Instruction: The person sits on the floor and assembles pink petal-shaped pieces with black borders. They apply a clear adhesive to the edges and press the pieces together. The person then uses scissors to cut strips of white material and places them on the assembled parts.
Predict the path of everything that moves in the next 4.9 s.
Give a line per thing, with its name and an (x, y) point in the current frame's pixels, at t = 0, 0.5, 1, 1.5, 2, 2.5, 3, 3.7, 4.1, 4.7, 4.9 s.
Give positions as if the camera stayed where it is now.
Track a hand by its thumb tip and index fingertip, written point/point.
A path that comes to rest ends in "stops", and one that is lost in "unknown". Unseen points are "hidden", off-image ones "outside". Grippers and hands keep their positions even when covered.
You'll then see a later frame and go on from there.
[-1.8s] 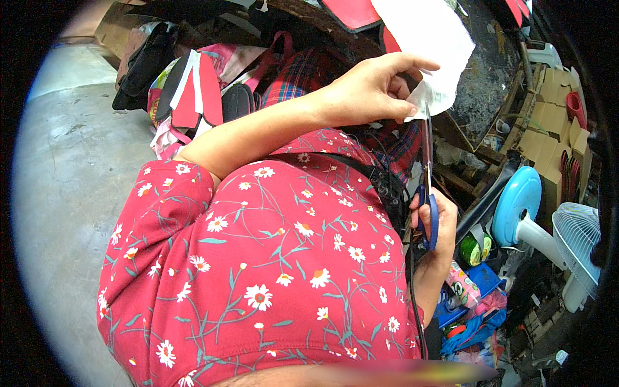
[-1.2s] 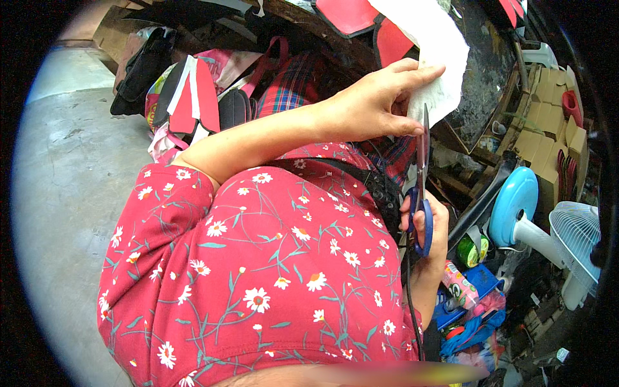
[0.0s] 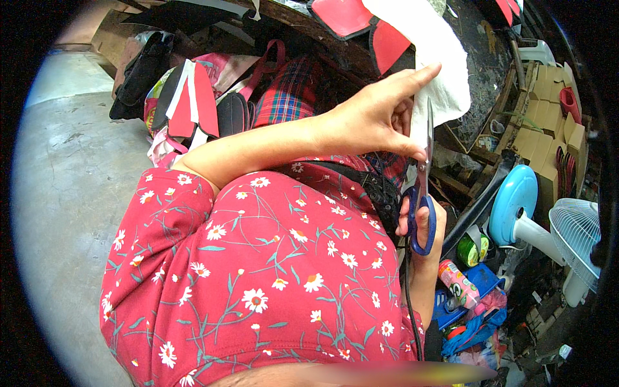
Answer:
blue-handled scissors: (424, 174) (421, 175) (424, 174) (421, 171) (422, 171) (422, 164) stops
white fabric sheet: (441, 60) (441, 72) (442, 78) (435, 70) (438, 75) (436, 70) (435, 73) (437, 73) (439, 75) (436, 76) (435, 77)
left hand: (419, 145)/(437, 69) (422, 127)/(431, 53) (417, 137)/(434, 61) (423, 118)/(431, 61) (420, 128)/(426, 49) (419, 126)/(427, 54) (418, 117)/(418, 36) (423, 112)/(426, 42) (419, 113)/(419, 31) (415, 111)/(416, 28) (413, 115)/(415, 31)
right hand: (422, 208)/(402, 208) (420, 208)/(401, 206) (425, 210)/(404, 208) (419, 207)/(402, 208) (426, 206)/(403, 205) (425, 197)/(405, 202) (429, 194)/(400, 193) (431, 192)/(404, 193) (434, 194)/(404, 194) (438, 199)/(404, 200) (436, 201)/(403, 201)

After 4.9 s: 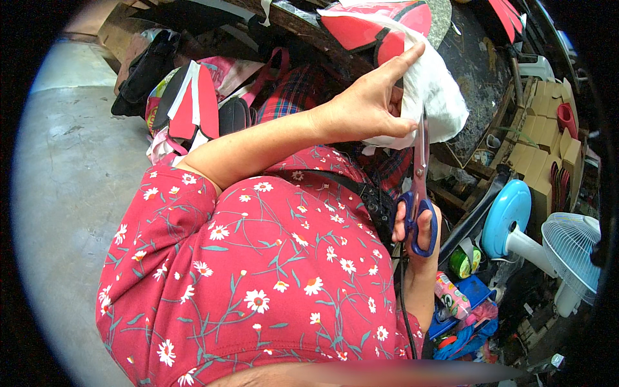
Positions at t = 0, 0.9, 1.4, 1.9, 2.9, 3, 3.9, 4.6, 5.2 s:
blue-handled scissors: (420, 175) (415, 170) (416, 166) (416, 159) (419, 158) (417, 157) (420, 151) (426, 149) (430, 139)
white fabric sheet: (435, 94) (434, 107) (430, 98) (435, 102) (434, 99) (433, 99) (437, 87) (438, 81) (445, 78)
left hand: (412, 130)/(419, 48) (417, 120)/(421, 62) (409, 129)/(418, 53) (418, 112)/(425, 56) (412, 102)/(419, 37) (411, 104)/(419, 37) (417, 113)/(430, 51) (418, 126)/(425, 53) (410, 141)/(436, 67)
right hand: (431, 214)/(398, 213) (423, 202)/(399, 208) (423, 197)/(397, 201) (422, 191)/(399, 197) (427, 190)/(398, 192) (424, 190)/(398, 194) (420, 181)/(397, 181) (426, 181)/(402, 185) (427, 167)/(408, 171)

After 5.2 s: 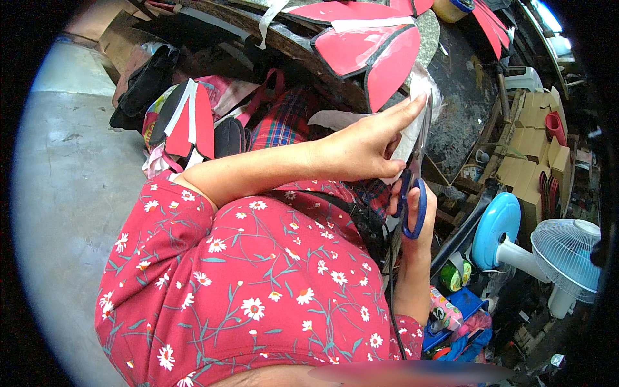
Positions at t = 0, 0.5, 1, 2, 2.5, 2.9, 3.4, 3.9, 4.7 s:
blue-handled scissors: (416, 160) (423, 153) (456, 160) (424, 176) (404, 176) (381, 182) (389, 192) (405, 205) (418, 201)
white fabric sheet: (429, 102) (434, 117) (437, 132) (432, 112) stops
white fabric strip: (395, 160) (396, 157) (399, 165) (376, 98) (331, 133) (326, 105) outside outside outside
left hand: (397, 162)/(421, 91) (397, 169)/(422, 113) (419, 154)/(436, 129) (422, 67)/(438, 56) (356, 117)/(370, 117) (314, 107)/(338, 103) outside outside (361, 116)/(359, 111)
right hand: (413, 186)/(396, 190) (423, 179)/(400, 183) (460, 186)/(427, 179) (427, 188)/(404, 196) (391, 213)/(389, 204) (377, 212)/(384, 220) (380, 224)/(383, 219) (394, 235)/(395, 230) (407, 213)/(400, 223)

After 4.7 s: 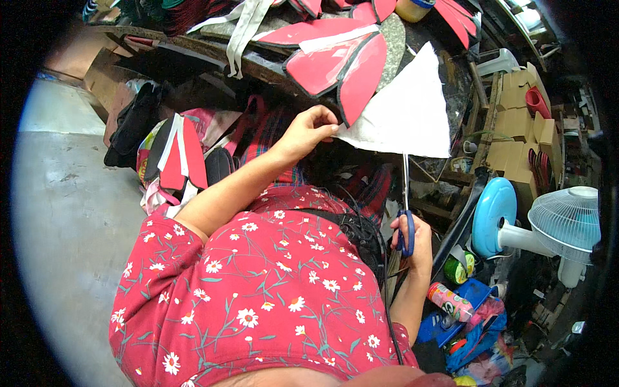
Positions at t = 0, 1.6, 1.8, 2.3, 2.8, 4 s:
blue-handled scissors: (406, 201) (406, 217) (403, 218) (407, 215) stops
white fabric sheet: (406, 114) (415, 121) (418, 119) (423, 123) (428, 127) (430, 141)
left hand: (338, 128)/(336, 124) (401, 161)/(418, 107) (403, 160)/(420, 103) (403, 165)/(424, 103) (403, 183)/(425, 106) (401, 181)/(430, 107)
right hand: (397, 214)/(393, 226) (394, 245)/(388, 239) (389, 248)/(388, 237) (390, 242)/(390, 241) (400, 250)/(387, 239) (402, 248)/(384, 237)

